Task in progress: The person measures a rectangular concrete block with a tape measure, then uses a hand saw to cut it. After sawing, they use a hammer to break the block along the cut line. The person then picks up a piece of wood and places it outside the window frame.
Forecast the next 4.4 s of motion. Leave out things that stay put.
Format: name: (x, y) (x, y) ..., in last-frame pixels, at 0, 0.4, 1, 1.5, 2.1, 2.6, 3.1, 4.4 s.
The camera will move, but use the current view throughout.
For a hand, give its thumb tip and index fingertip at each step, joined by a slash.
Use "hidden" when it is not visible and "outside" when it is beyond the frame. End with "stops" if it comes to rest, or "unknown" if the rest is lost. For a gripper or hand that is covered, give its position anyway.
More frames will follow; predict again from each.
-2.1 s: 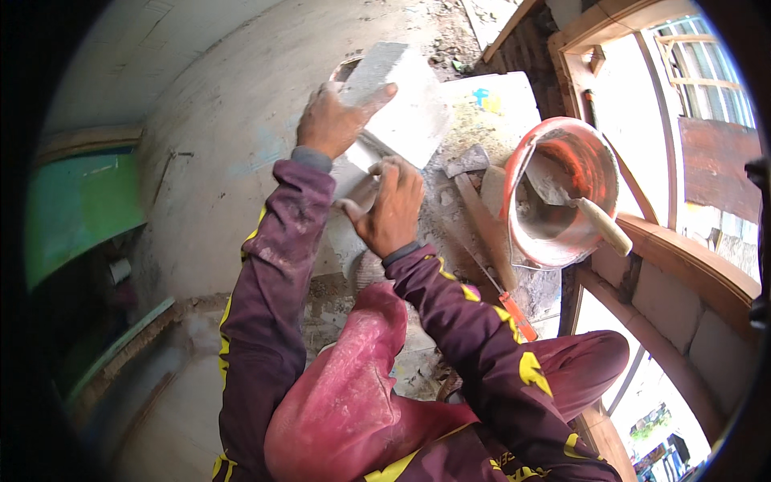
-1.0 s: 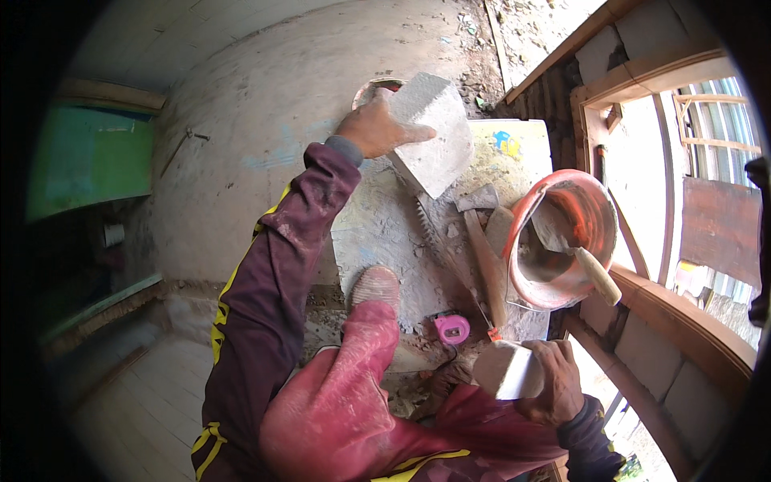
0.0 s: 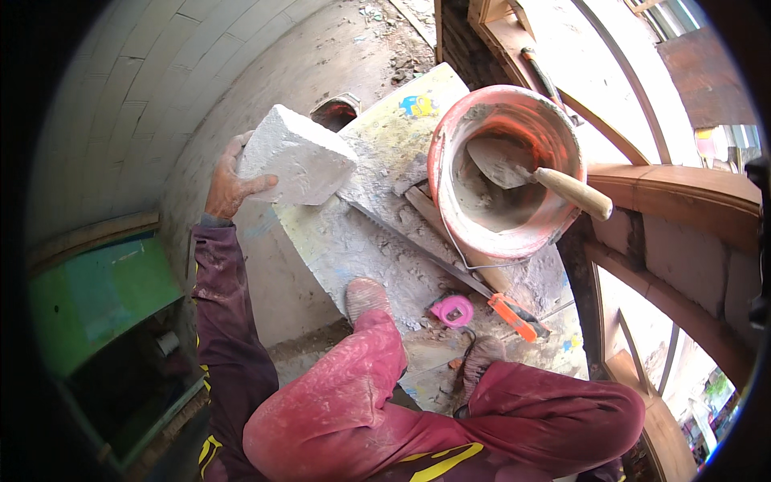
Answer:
large white concrete block: (298, 157) (298, 166) (290, 164) (288, 213) (288, 196) (291, 205) (301, 221) (315, 204)
hand saw with orange handle: (446, 265) (446, 265) (446, 265) (445, 267) (455, 279) (448, 237) (357, 226) (340, 261)
left hand: (277, 180)/(261, 136) (281, 198)/(263, 144) (284, 168)/(238, 134) (280, 241)/(231, 192) (279, 225)/(252, 184) (296, 229)/(255, 197) (321, 223)/(282, 201) (295, 210)/(280, 197)
right hand: (579, 414)/(599, 387) (562, 412)/(583, 389) (559, 372)/(578, 341) (522, 334)/(528, 314) (555, 346)/(550, 337) (587, 351)/(594, 308) (434, 345)/(438, 313) (393, 368)/(382, 334)

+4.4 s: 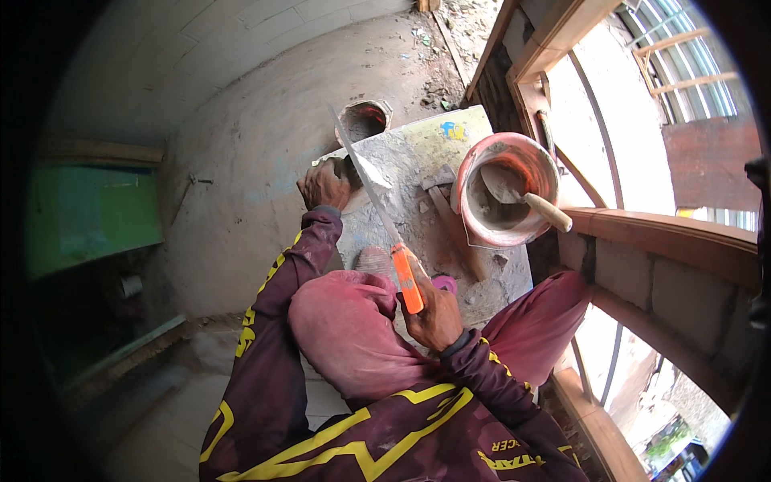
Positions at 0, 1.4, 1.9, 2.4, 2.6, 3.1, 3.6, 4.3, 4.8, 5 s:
large white concrete block: (359, 177) (352, 181) (351, 179) (348, 179) (348, 178) (350, 180) (348, 178) (344, 174) (360, 179) (362, 181)
hand saw with orange handle: (383, 217) (371, 192) (373, 180) (371, 191) (370, 187) (359, 173) (365, 174) (372, 190) (404, 217) (403, 224)
left hand: (343, 177)/(332, 163) (350, 161)/(337, 163) (345, 164)/(337, 159) (336, 149)/(326, 152) (335, 148)/(324, 153) (335, 149)/(324, 155) (329, 143)/(322, 152) (328, 140)/(321, 149) (345, 152)/(334, 156) (350, 157)/(334, 158)
right hand: (406, 302)/(406, 273) (390, 233)/(393, 212) (393, 257)/(394, 239) (396, 295)/(398, 256) (395, 277)/(392, 248) (379, 269)/(381, 242) (385, 259)/(383, 239) (393, 281)/(394, 242) (405, 306)/(416, 273) (405, 308)/(403, 279)

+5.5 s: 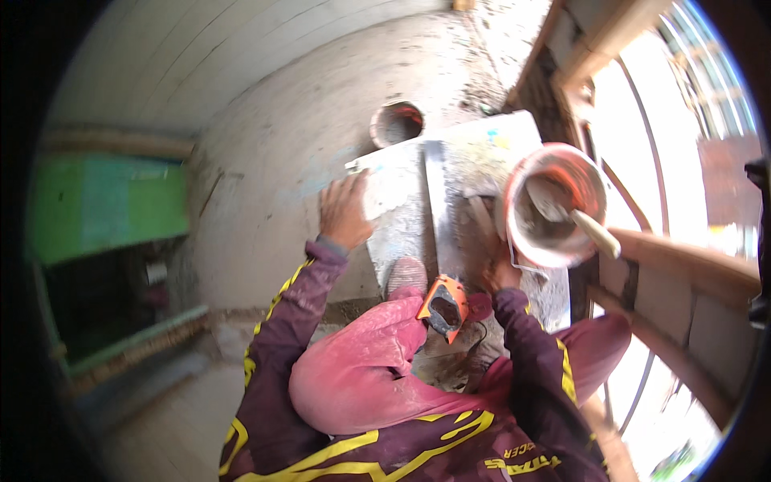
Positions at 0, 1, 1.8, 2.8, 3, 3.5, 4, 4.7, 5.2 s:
large white concrete block: (383, 190) (364, 185) stops
hatchet-style hammer with wooden handle: (489, 235) (415, 197) (402, 196) (405, 199) (406, 197) (421, 190) (402, 211) (413, 205) (412, 204)
left hand: (378, 218)/(364, 170) (389, 193)/(355, 163) (382, 198)/(350, 164) stops
right hand: (485, 267)/(496, 249) (416, 235)/(430, 227) (403, 232)/(418, 223) (404, 236)/(410, 227) (408, 233)/(415, 225) (410, 237)/(418, 226) (413, 249)/(420, 236) (418, 244)/(421, 232) (419, 239)/(422, 232)

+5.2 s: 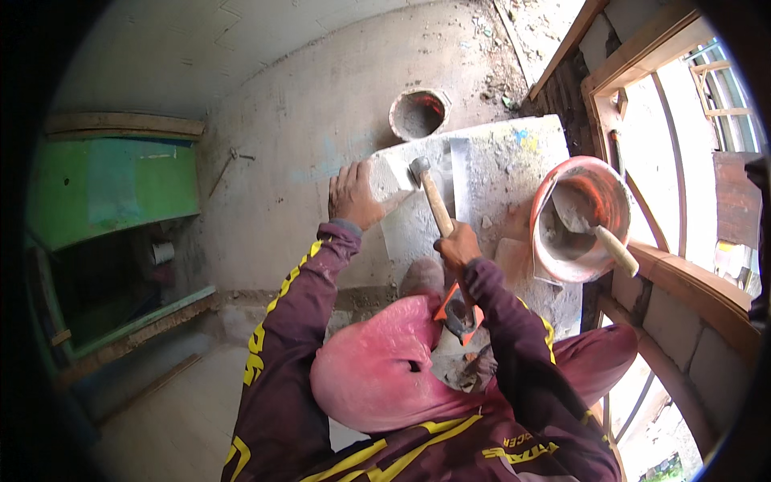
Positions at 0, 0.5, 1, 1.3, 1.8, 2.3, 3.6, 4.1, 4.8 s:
large white concrete block: (389, 178) (387, 177) (391, 177) (390, 179) (392, 178) (391, 175) (392, 179) (380, 181) (391, 195)
hatchet-style hammer with wooden handle: (437, 208) (432, 201) (433, 200) (433, 198) (449, 203) (446, 204) (438, 205) (489, 231) (489, 242)
left hand: (403, 198)/(371, 160) (402, 197)/(371, 162) (404, 197)/(371, 164) (404, 196)/(370, 162) (401, 196)/(370, 160) (404, 199)/(370, 161) (399, 197)/(369, 160) (384, 180)/(353, 152) (372, 177)/(353, 183)
right hand: (440, 240)/(443, 233) (434, 234)/(437, 231) (432, 231)/(437, 226) (435, 227)/(439, 227) (440, 238)/(446, 231) (440, 238)/(446, 238) (436, 239)/(438, 241) (473, 258)/(483, 251) (478, 269)/(498, 252)

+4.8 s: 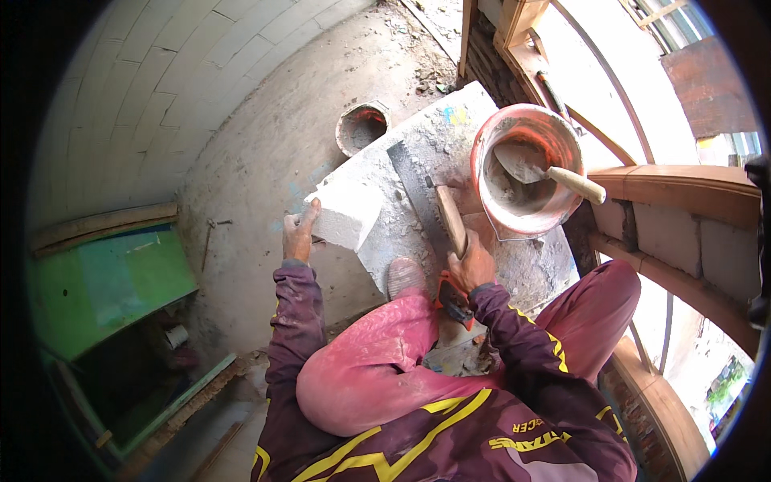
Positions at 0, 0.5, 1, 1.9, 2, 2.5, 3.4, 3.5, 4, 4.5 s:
hatchet-style hammer with wooden handle: (453, 224) (462, 212) (470, 233) stops
left hand: (319, 203)/(310, 214) (332, 206)/(330, 213) (318, 228)/(318, 187) unknown
right hand: (451, 254)/(465, 231) (456, 255)/(472, 226) (498, 266)/(508, 241) unknown

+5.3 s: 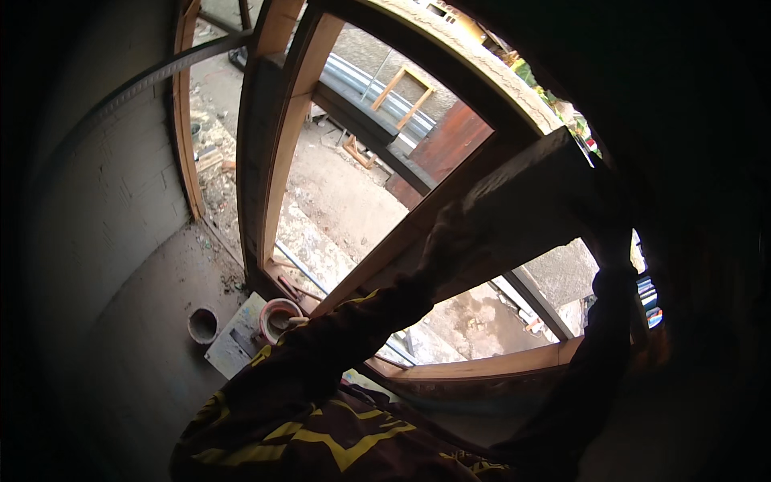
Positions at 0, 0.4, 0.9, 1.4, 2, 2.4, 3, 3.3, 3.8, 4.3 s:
large white concrete block: (530, 205) (530, 201) (527, 206) (358, 260) (242, 412) (251, 416) (246, 393) (243, 380) (250, 381) (252, 379)
left hand: (486, 232)/(473, 203) (501, 231)/(499, 214) (473, 233)/(474, 214) (298, 292)/(322, 279) (246, 433)/(229, 430) (254, 424)/(233, 429) (250, 395)/(231, 392) (249, 387)/(232, 379) (259, 385)/(252, 376) (265, 376)/(255, 371)
right hand: (567, 206)/(591, 160) (572, 208)/(591, 154) (557, 200)/(577, 155) (390, 239)/(410, 192) (310, 409)/(309, 402) (362, 436)/(362, 431) (300, 385)/(301, 375) (285, 373)/(287, 359) (286, 366)/(285, 353) (279, 362)/(278, 357)

